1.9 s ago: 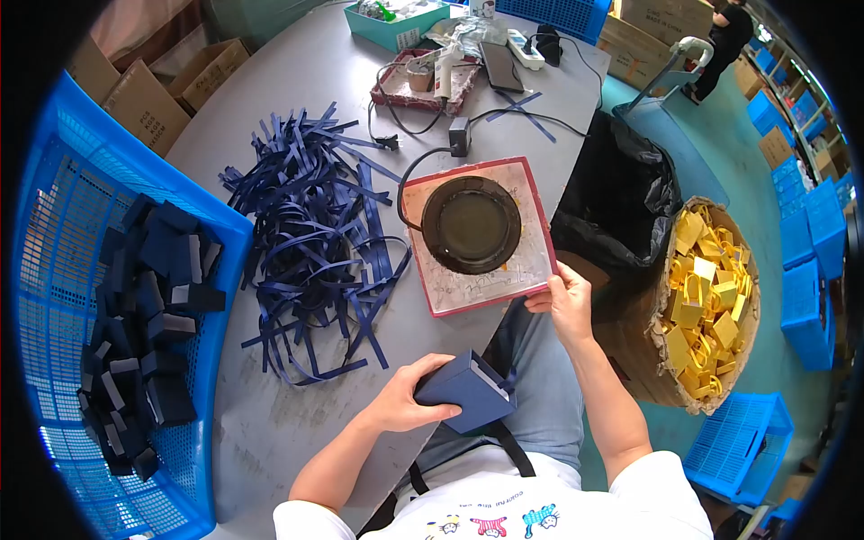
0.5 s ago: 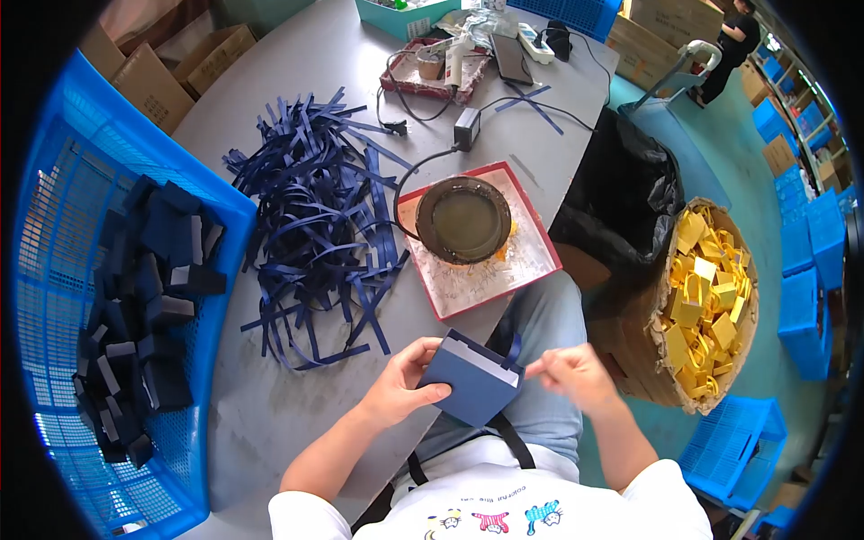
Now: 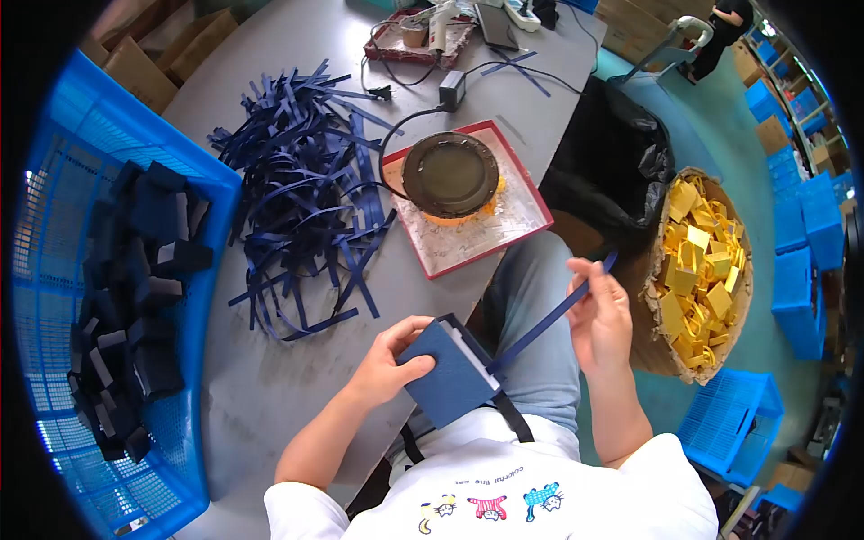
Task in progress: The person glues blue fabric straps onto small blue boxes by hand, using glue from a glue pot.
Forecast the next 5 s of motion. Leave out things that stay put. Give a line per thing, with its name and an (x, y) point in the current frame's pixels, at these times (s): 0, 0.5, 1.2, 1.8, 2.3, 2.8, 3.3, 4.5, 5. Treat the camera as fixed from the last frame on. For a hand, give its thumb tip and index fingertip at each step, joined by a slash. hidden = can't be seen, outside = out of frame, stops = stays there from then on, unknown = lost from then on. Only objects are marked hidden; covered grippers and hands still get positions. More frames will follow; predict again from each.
small dark blue box: (447, 371) (450, 370) (478, 345) (484, 333) (492, 328) (479, 333) (479, 369) (476, 355) (476, 356)
blue fabric strap: (551, 317) (550, 320) (529, 266) (519, 255) (524, 253) (546, 271) (546, 336) (515, 275) (518, 276)
left hand: (438, 364)/(444, 326) (448, 370)/(453, 327) (477, 347)/(486, 308) (482, 330)/(487, 295) (492, 326)/(496, 291) (475, 333)/(481, 293) (474, 373)/(483, 320) (474, 354)/(482, 311) (474, 354)/(482, 313)
right hand: (602, 266)/(576, 271) (578, 254)/(568, 260) (523, 195)/(519, 206) (507, 177)/(510, 191) (502, 181)/(507, 193) (560, 196)/(560, 220) (617, 259)/(598, 283) (494, 198)/(500, 210) (505, 204)/(509, 217)

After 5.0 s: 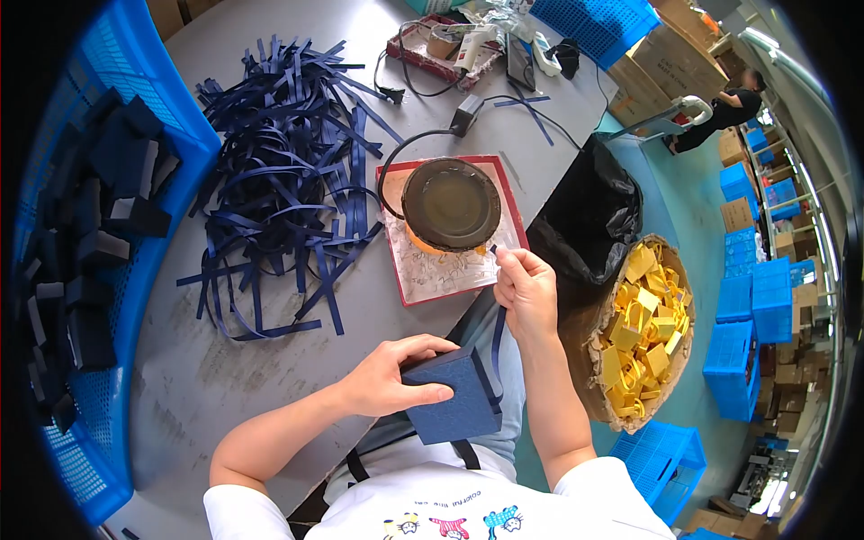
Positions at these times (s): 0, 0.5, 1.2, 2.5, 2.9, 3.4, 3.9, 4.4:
small dark blue box: (452, 396) (448, 396) (445, 407) (442, 418) (439, 418) (399, 396) (446, 433) hidden
blue fabric strap: (501, 321) (507, 333) (525, 397) (499, 398) (514, 390) (437, 340) (462, 357) hidden
left hand: (453, 395)/(461, 352) (450, 395)/(455, 351) (443, 409)/(450, 358) (437, 431)/(447, 372) (435, 424)/(442, 365) (390, 399)/(380, 351) (442, 476)/(416, 407) (426, 439)/(446, 440)
right hand: (504, 249)/(504, 262) (509, 262)/(509, 275) (591, 346)/(573, 364) (481, 384)/(493, 375) (499, 371)/(500, 336) (567, 373)/(562, 375) (463, 443)/(475, 430) (460, 516)/(457, 500)

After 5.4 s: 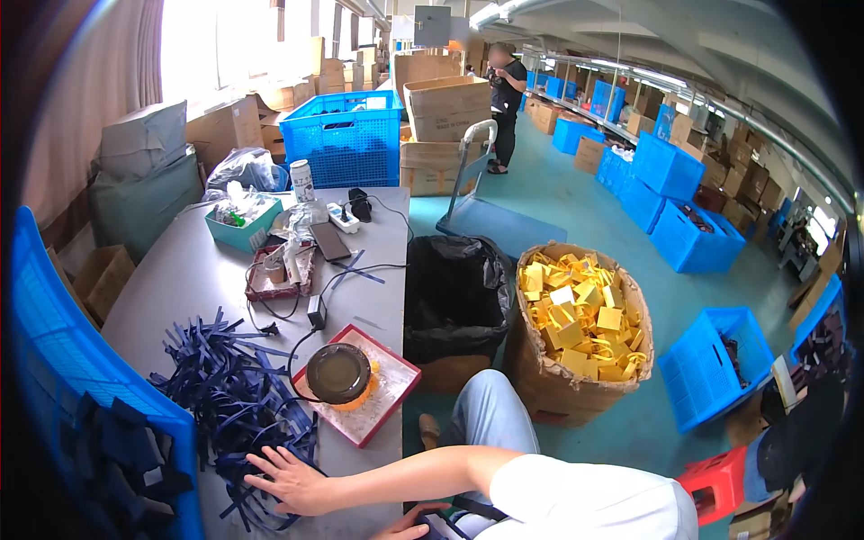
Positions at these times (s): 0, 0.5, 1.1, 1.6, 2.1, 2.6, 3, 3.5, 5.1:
small dark blue box: (440, 526) (438, 531) (435, 536) outside outside outside (420, 539) (417, 537) (383, 512)
blue fabric strap: hidden hidden hidden hidden hidden (282, 493) (400, 444) hidden (409, 466)

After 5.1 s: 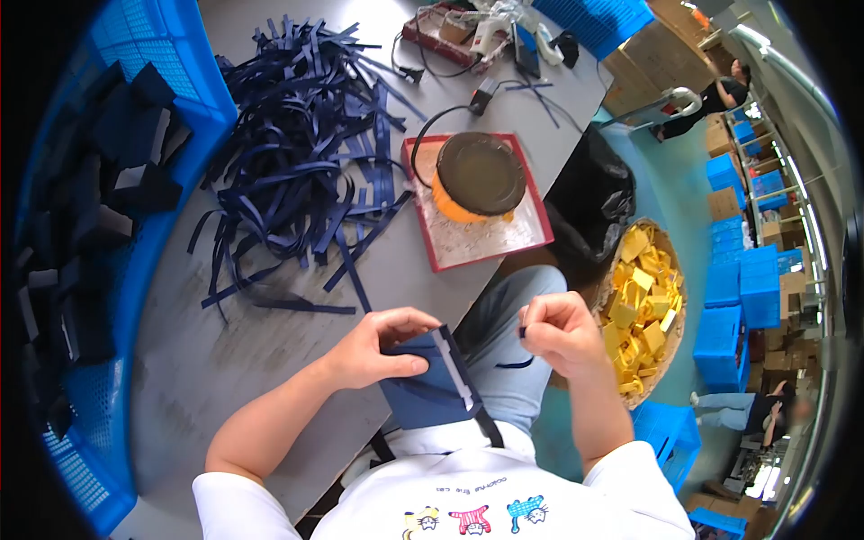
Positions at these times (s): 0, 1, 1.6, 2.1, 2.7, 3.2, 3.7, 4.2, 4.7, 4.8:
small dark blue box: (427, 379) (432, 380) (439, 378) (436, 373) (436, 356) stops
blue fabric strap: (531, 359) (501, 384) (501, 376) (500, 356) (504, 330) (533, 311) (520, 290) (511, 290) (516, 309) (521, 326)
left hand: (430, 368)/(442, 328) (432, 377)/(445, 332) (437, 375)/(444, 330) (433, 366)/(439, 321) (432, 354)/(429, 308) (431, 356)/(431, 310) unknown
right hand: (535, 330)/(536, 339) (485, 393)/(492, 390) (487, 382)/(496, 377) (496, 362)/(498, 348) (541, 303)/(528, 306) (603, 241)/(590, 240) (538, 211)/(527, 225) (527, 207)/(520, 223) (545, 239)/(538, 258) (551, 250)/(545, 272)

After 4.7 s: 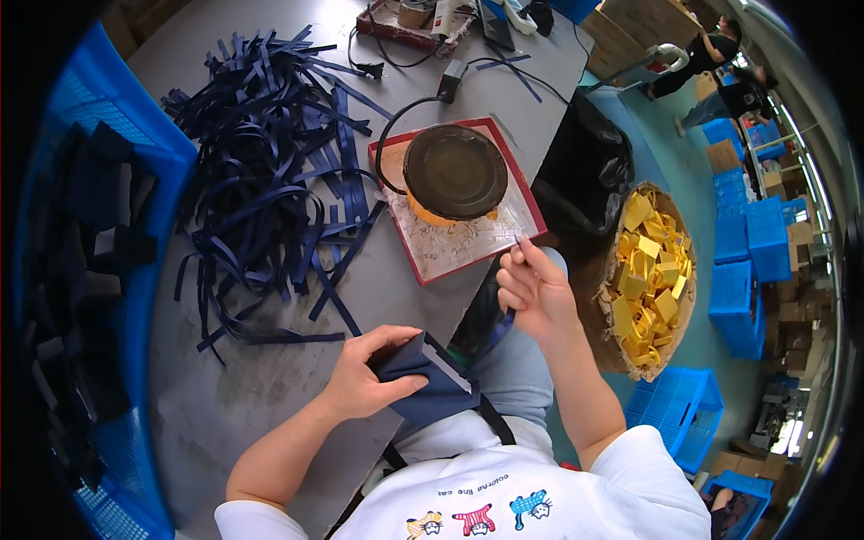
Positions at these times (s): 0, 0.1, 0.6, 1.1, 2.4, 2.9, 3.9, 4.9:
blue fabric strap: (508, 320) (514, 338) (516, 380) (512, 375) (513, 384) (489, 351) (456, 311) hidden
left hand: (425, 381)/(422, 335) (426, 381)/(422, 336) (424, 384)/(423, 339) (424, 385)/(422, 338) (426, 393)/(425, 344) (423, 387)/(421, 338) (412, 383)/(406, 327) (242, 536)/(213, 527)
right hand: (533, 239)/(526, 262) (540, 250)/(535, 277) (547, 294)/(545, 323) (479, 324)/(483, 336) (450, 357)/(463, 350) (523, 273)/(507, 275) (616, 280)/(610, 299) (391, 346)/(410, 363)

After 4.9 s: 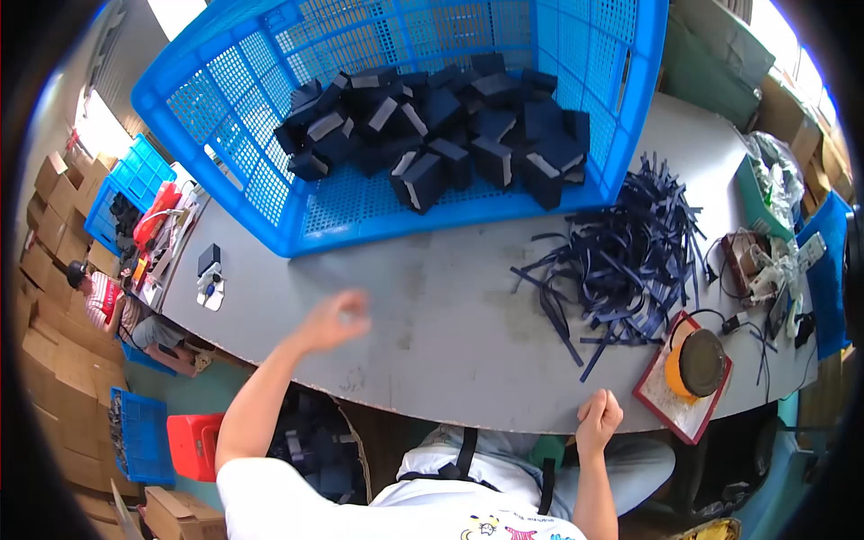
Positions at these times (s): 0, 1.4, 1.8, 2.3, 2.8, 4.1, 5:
small dark blue box: hidden (505, 373) (533, 357) (560, 390) (612, 443) (597, 459) (639, 409)
blue fabric strap: hidden (595, 352) (604, 354) (615, 417) (654, 421) hidden (673, 447)
left hand: (369, 325)/(361, 296) (510, 344)/(528, 327) (522, 369)/(549, 332) (533, 390)/(560, 362) (612, 437)/(659, 417) (605, 450)/(628, 453) (632, 412)/(664, 387)
right hand: (607, 389)/(597, 409) (598, 372)/(596, 362) (610, 368)/(611, 365) (652, 390)/(639, 391) (662, 425)/(650, 429) (714, 405)/(709, 415) (661, 442)/(660, 448)

